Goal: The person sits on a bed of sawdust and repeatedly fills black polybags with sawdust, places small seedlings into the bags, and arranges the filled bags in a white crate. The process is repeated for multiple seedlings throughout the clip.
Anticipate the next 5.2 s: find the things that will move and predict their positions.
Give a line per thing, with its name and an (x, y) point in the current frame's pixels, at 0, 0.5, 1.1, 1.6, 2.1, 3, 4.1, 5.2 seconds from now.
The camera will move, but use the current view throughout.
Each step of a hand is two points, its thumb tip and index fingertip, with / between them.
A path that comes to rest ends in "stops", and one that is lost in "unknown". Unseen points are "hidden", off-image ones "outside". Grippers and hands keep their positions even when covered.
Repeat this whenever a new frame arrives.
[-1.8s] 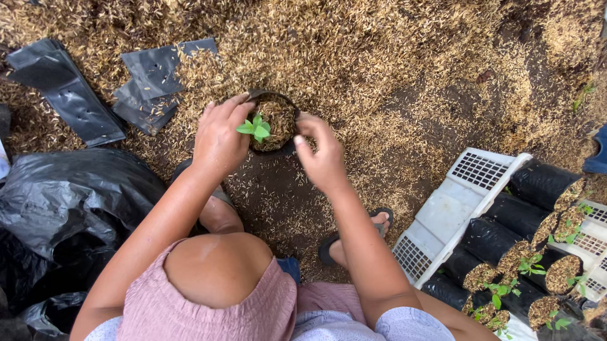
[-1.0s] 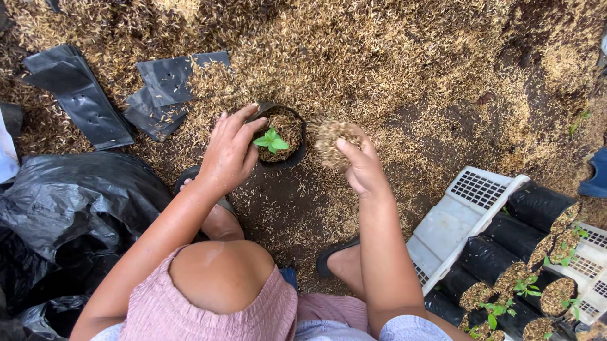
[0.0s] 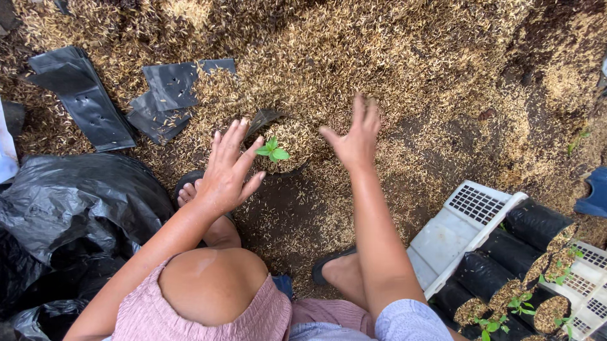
filled black polybag with seedling: (283, 144) (283, 144) (283, 144) (279, 150) (284, 171) (291, 140) (275, 152) (285, 145)
left hand: (263, 173)/(262, 138) (272, 184)/(270, 145) (246, 174)/(243, 159) (251, 136)/(243, 126) (242, 175)/(237, 158) (293, 122)/(296, 112) (248, 155)/(231, 128) (280, 112)/(283, 110)
right hand: (319, 135)/(355, 99) (341, 122)/(353, 92) (263, 122)/(258, 114) (306, 115)/(303, 108) (328, 166)/(327, 147) (307, 144)/(304, 137) (278, 196)/(269, 171) (303, 133)/(303, 127)

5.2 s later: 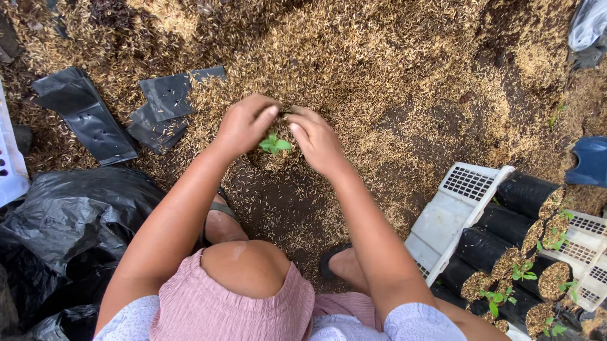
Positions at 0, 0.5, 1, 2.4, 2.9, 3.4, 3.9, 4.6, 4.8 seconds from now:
left hand: (271, 108)/(274, 107) (246, 138)/(246, 113) (282, 111)/(280, 109) (253, 152)/(244, 125) (255, 154)/(269, 140) (257, 125)/(270, 108) (257, 162)/(257, 141) (251, 139)/(246, 109) (255, 129)/(247, 102)
right hand: (294, 124)/(294, 121) (295, 139)/(299, 128) (291, 134)/(292, 129) (290, 170)/(287, 169) (309, 153)/(318, 126) (300, 128)/(299, 115) (285, 170)/(293, 153) (284, 160)/(290, 150) (297, 148)/(303, 134)

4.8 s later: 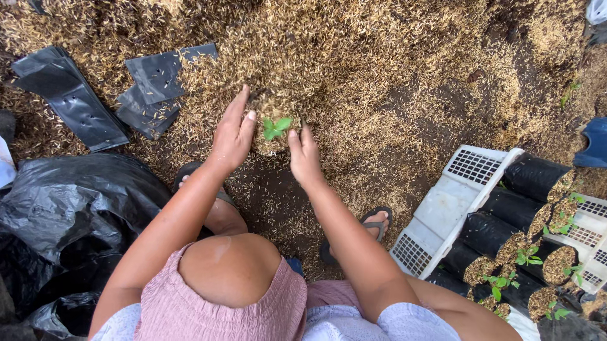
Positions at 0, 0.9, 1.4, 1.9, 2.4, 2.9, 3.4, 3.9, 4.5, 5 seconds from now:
left hand: (249, 111)/(240, 82) (275, 90)/(274, 89) (242, 107)/(241, 92) (242, 134)/(220, 112) (243, 144)/(225, 115) (237, 121)/(230, 99) (274, 88)/(274, 90) (242, 144)/(223, 118) (239, 115)/(227, 95) (250, 116)/(236, 94)
right hand: (294, 131)/(301, 116) (283, 115)/(285, 106) (291, 122)/(293, 104) (278, 142)/(305, 107) (254, 150)/(307, 105) (283, 118)/(289, 101) (283, 121)/(277, 104) (284, 178)/(263, 154) (287, 156)/(290, 145) (285, 109)/(289, 89)

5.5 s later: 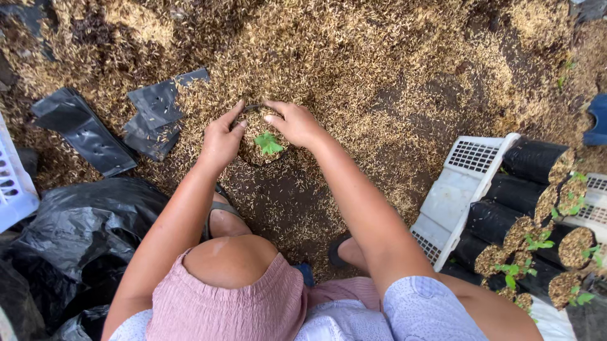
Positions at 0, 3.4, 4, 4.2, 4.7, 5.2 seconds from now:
filled black polybag with seedling: (261, 134) (606, 220) stops
left hand: (246, 125)/(242, 102) (495, 182)/(553, 99) (457, 241)/(466, 167) (124, 214)/(97, 170) (131, 336)/(126, 336) (115, 323)/(111, 317)
right hand: (260, 115)/(257, 100) outside (586, 296)/(567, 228) (479, 249)/(495, 224) (447, 219)/(450, 196) (427, 233)/(437, 200)

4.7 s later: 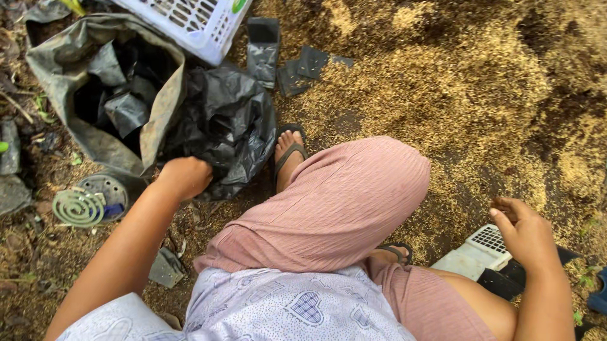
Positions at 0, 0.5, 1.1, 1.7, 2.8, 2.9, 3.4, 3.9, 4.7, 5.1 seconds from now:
empty black polybag: hidden hidden (197, 143) (536, 115) (602, 118) outside (605, 140) outside (586, 170) (600, 169)
left hand: (208, 178)/(201, 178) (198, 167)/(198, 161) (180, 122)/(173, 119) (592, 61)/(555, 41) (550, 106)/outside (567, 117)/outside outside outside (572, 120)/(583, 108) (556, 104)/(559, 98)
right hand: (492, 212)/(498, 201) (481, 201)/(495, 186) (481, 209)/(496, 195) (502, 167)/(579, 140) outside outside (552, 162)/(543, 150) (603, 139)/(597, 127) (595, 162)/(596, 146) outside

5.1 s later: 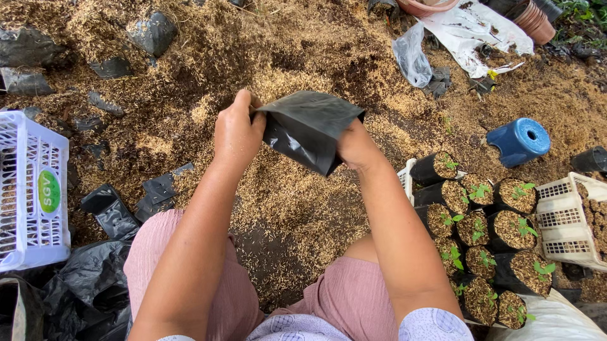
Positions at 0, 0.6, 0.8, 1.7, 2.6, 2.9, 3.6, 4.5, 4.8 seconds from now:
empty black polybag: (307, 130) (322, 146) (318, 151) (255, 160) (215, 169) (214, 170) (211, 169) (210, 172) (208, 176)
left hand: (258, 117)/(255, 113) (276, 119)/(283, 123) (265, 104)/(285, 111) (210, 132)/(205, 126) (203, 167)/(200, 164) (201, 169)/(195, 163) (197, 173)/(199, 169) (206, 181)/(204, 159) (207, 188)/(203, 170)
right hand: (316, 129)/(307, 115) (304, 115)/(296, 110) (295, 128)/(286, 122) (266, 165)/(257, 165) (237, 169)/(228, 155) (251, 151)/(251, 136) (259, 168)/(245, 157) (230, 167)/(244, 159) (216, 160)/(224, 162)

